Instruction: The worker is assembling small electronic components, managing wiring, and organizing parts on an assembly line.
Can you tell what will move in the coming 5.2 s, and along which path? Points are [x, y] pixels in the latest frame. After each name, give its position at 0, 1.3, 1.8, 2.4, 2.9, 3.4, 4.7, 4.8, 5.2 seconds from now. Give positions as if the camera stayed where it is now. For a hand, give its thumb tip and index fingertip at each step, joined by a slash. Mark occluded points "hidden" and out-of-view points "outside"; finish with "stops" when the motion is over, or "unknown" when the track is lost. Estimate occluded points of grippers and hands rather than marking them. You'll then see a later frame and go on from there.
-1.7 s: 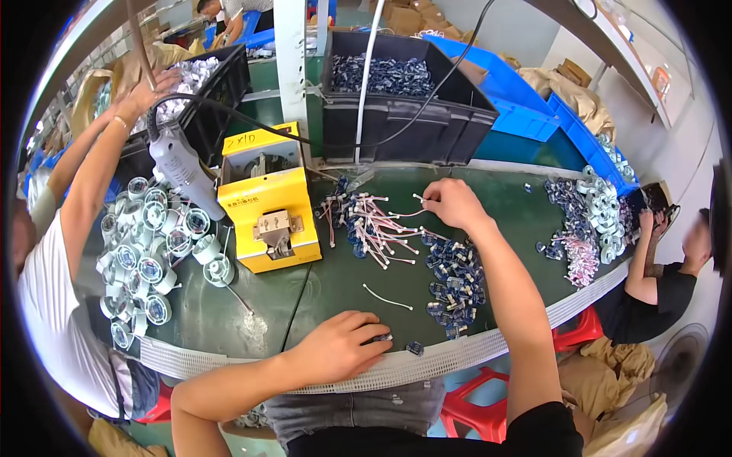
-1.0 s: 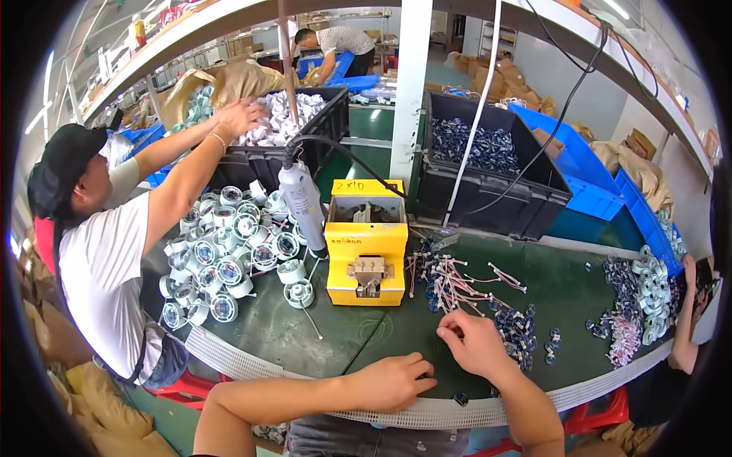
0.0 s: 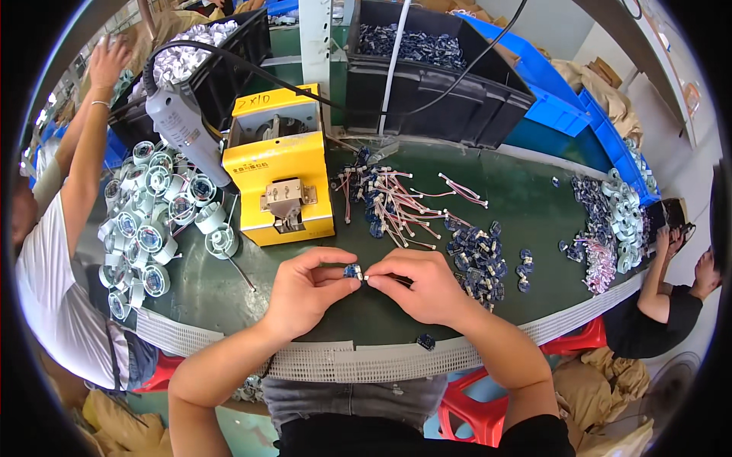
small blue circuit board: [352, 272] [383, 309] hidden hidden hidden hidden hidden hidden hidden
short wire with white connectors: [382, 278] [392, 303] hidden hidden hidden hidden hidden hidden hidden
small blue circuit board: [426, 342] [426, 342] [426, 342] [396, 306] [372, 276] [365, 273] [377, 218] [374, 229] [374, 229]
short wire with white connectors: hidden hidden hidden [473, 173] [469, 168] [393, 276] [400, 221] hidden hidden
left hand: [354, 282]/[354, 262] [372, 308]/[375, 298] [406, 365]/[431, 342] [397, 352]/[414, 345] [373, 284]/[377, 263] [364, 278]/[369, 262] [362, 276]/[359, 238] [359, 281]/[356, 244] [427, 341]/[448, 327]
right hand: [374, 282]/[371, 273] [386, 308]/[388, 298] [451, 179]/[455, 171] [485, 150]/[487, 147] [473, 165]/[468, 153] [381, 279]/[378, 271] [390, 226]/[388, 218] [415, 184]/[419, 173] [438, 190]/[435, 188]

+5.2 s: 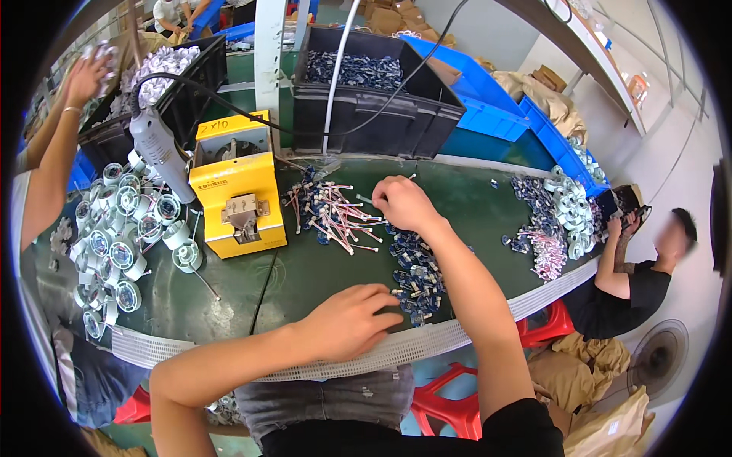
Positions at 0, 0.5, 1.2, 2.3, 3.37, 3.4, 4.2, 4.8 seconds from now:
small blue circuit board: hidden hidden [346, 265] [312, 269] [314, 272] [315, 272] [321, 280] [325, 281]
short wire with white connectors: [368, 200] [447, 190] [387, 245] [329, 269] [337, 273] [337, 273] [332, 278] [335, 279]
left hand: [383, 336]/[400, 321] [389, 245]/[392, 238] [349, 272]/[359, 252] [311, 275]/[309, 255] [316, 279]/[314, 266] [316, 279]/[314, 266] [316, 284]/[314, 276] [325, 296]/[326, 287]
right hand: [380, 202]/[377, 200] [456, 185]/[453, 173] [383, 231]/[370, 217] [331, 279]/[328, 268] [330, 278]/[332, 274] [330, 278]/[331, 275] [333, 286]/[334, 279] [332, 294]/[332, 285]

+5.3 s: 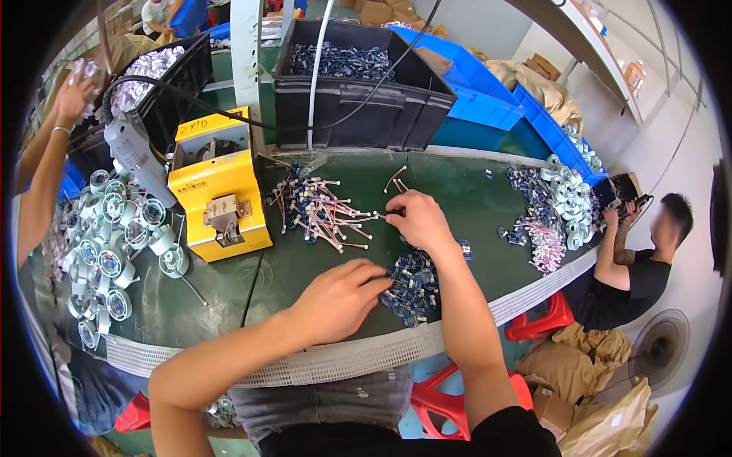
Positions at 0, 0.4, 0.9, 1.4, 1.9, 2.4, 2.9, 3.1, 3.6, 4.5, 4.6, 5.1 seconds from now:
small blue circuit board: hidden hidden [291, 264] [299, 270] [305, 273] [302, 268] [301, 270] [319, 283] [316, 267] hidden hidden hidden
short wire with white connectors: [389, 216] [390, 191] [342, 242] [331, 266] [331, 269] [319, 269] [318, 270] [331, 280] [329, 264] hidden hidden hidden
left hand: [372, 302]/[387, 283] [376, 281]/[384, 270] [288, 263]/[295, 249] [297, 270]/[301, 258] [302, 275]/[305, 263] [301, 271]/[303, 258] [302, 276]/[303, 264] [316, 288]/[319, 276] [311, 281]/[308, 257] [327, 303]/[327, 298] stops
right hand: [393, 215]/[393, 210] [396, 195]/[392, 190] [331, 261]/[321, 240] [324, 271]/[321, 265] [318, 275]/[319, 270] [321, 273]/[321, 266] [316, 274]/[319, 268] [329, 283]/[329, 279] [324, 270]/[325, 264] [312, 324]/[306, 309] stops

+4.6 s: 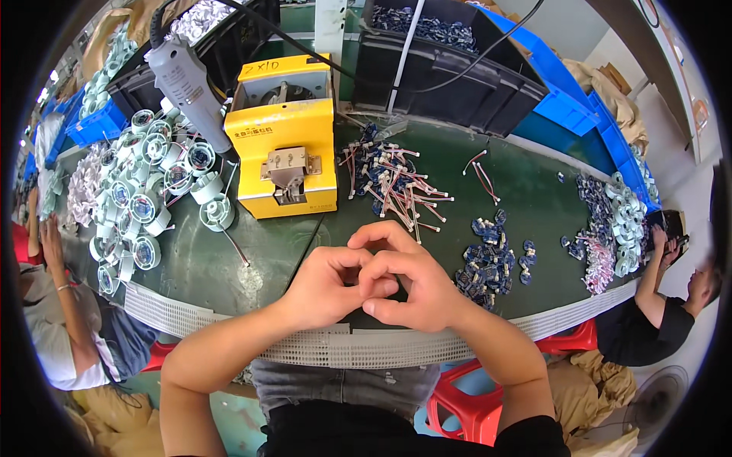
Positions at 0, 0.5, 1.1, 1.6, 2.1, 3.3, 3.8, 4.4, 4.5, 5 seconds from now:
short wire with white connectors: [485, 181] [485, 181] [485, 181] [485, 181] [490, 178] [509, 173] [512, 186] [519, 184] stops
left hand: [389, 287]/[391, 279] [389, 288]/[391, 280] [392, 290]/[393, 278] [393, 276]/[395, 266] [418, 302]/[430, 284] [443, 322]/[455, 310] [440, 320]/[448, 312] [442, 325]/[452, 319] [443, 324]/[454, 319] [440, 311]/[454, 299]
right hand: [368, 308]/[368, 295] [367, 311]/[366, 295] [371, 313]/[369, 294] [371, 298]/[376, 281] [490, 176]/[492, 170] [520, 180]/[515, 177] [514, 179]/[511, 173] [528, 174]/[524, 163] [531, 175]/[528, 162] [535, 174]/[532, 164]

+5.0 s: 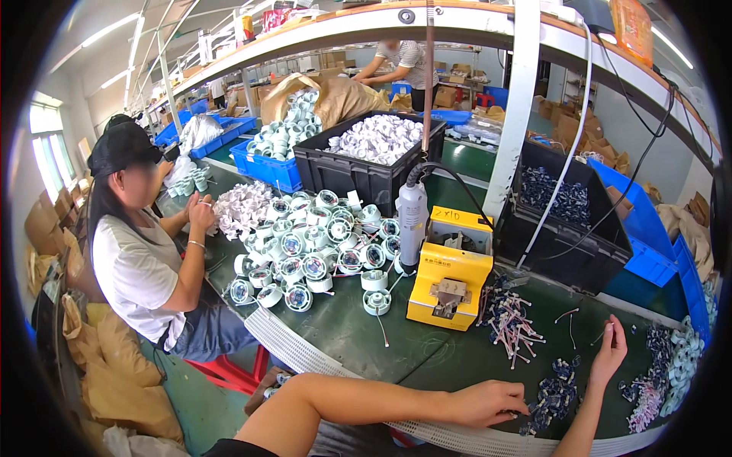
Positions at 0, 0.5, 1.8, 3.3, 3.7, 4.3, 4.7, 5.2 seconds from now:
small blue circuit board: [517, 411] [512, 402] [496, 389] hidden hidden [494, 362] [494, 349] [483, 343]
short wire with white connectors: [600, 334] [598, 339] hidden hidden hidden hidden [515, 344] [503, 335]
left hand: [508, 419]/[522, 411] [510, 415]/[519, 398] [492, 396]/[497, 383] [492, 383]/[502, 374] [490, 380]/[496, 374] [494, 368]/[497, 359] [493, 357]/[496, 345] [484, 350]/[488, 341]
right hand: [610, 325]/[611, 317] [606, 327]/[605, 320] [555, 349]/[549, 355] [353, 422]/[363, 407] [497, 345]/[498, 339] [507, 345]/[506, 342] [509, 342]/[509, 336] [512, 345]/[507, 336]

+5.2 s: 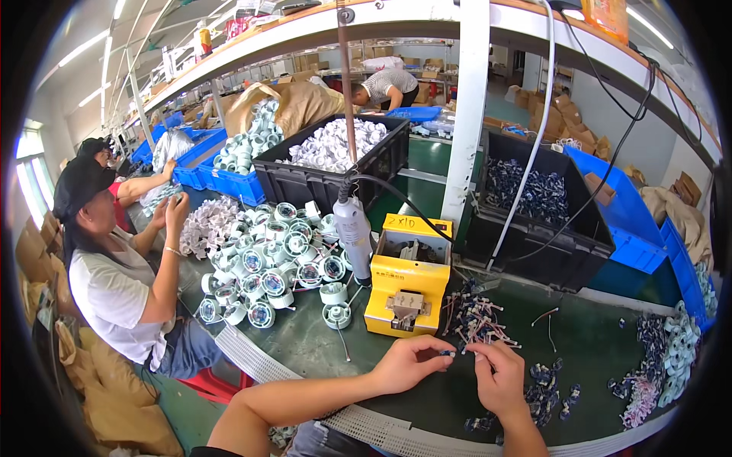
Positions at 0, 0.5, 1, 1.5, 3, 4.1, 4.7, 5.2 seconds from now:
short wire with white connectors: [467, 346] [471, 351] [474, 360] [466, 362] [467, 358] hidden hidden hidden
right hand: [479, 355]/[473, 346] [470, 355]/[471, 347] [466, 364]/[469, 356] [460, 363]/[459, 354] [462, 364]/[463, 361] [464, 355]/[465, 348] [464, 352]/[464, 347] [462, 349]/[461, 344]

